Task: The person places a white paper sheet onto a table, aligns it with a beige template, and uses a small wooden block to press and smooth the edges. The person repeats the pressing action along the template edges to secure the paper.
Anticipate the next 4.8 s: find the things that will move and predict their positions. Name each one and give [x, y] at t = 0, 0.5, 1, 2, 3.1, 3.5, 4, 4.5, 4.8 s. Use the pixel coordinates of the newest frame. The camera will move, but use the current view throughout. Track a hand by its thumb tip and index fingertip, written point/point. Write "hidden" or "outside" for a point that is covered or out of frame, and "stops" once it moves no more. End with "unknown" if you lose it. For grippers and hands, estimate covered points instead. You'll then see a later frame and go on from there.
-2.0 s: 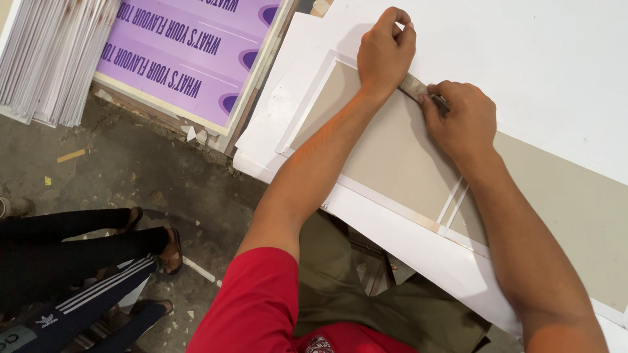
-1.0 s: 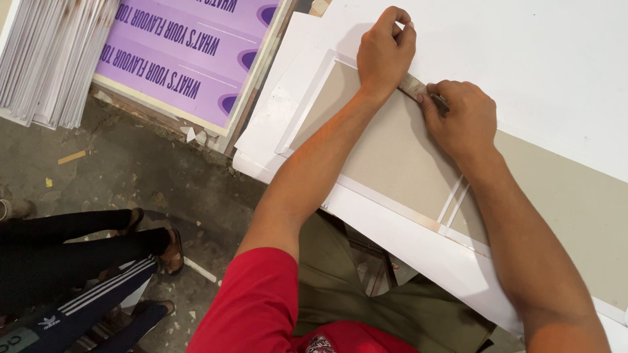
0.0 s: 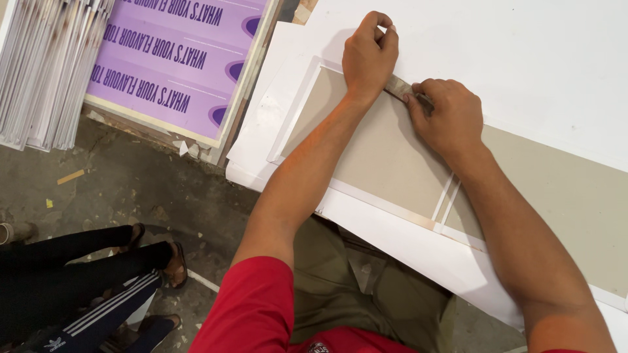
right hand: [407, 96]/[415, 94] [407, 96]/[415, 93] [407, 97]/[416, 94] [393, 105]/[414, 95] stops

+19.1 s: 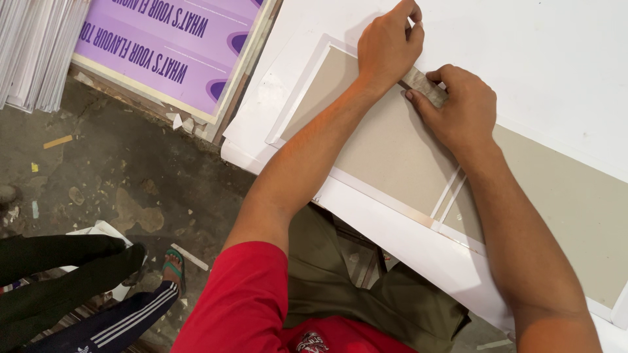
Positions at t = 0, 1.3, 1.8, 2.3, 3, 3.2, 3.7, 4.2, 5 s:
small wooden block: [435, 93] [433, 96] [432, 94] [429, 103] [436, 130] [437, 130] [438, 130] [466, 196] [466, 196]
left hand: [416, 26]/[415, 23] [413, 28]/[414, 25] [413, 27]/[414, 24] [410, 39]/[410, 36] [417, 62]/[416, 61] [418, 64]/[417, 64] [421, 64]/[418, 64] [442, 112]/[439, 110] [496, 265]/[494, 263]
right hand: [406, 94]/[431, 84] [405, 96]/[429, 85] [405, 95]/[429, 85] [403, 104]/[425, 94] [409, 128]/[432, 118] [410, 130]/[433, 120] [412, 130]/[435, 120] [457, 180]/[474, 169] outside

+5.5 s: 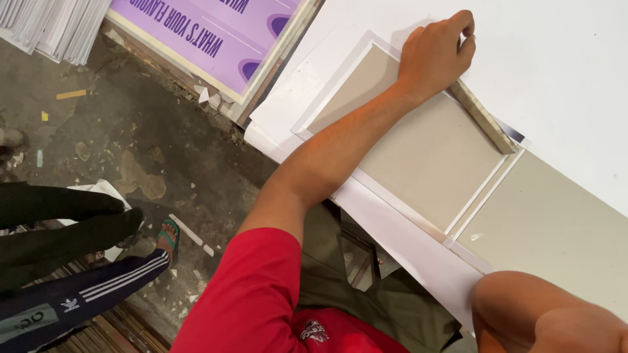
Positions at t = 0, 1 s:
left hand: [468, 38]/[467, 37] outside

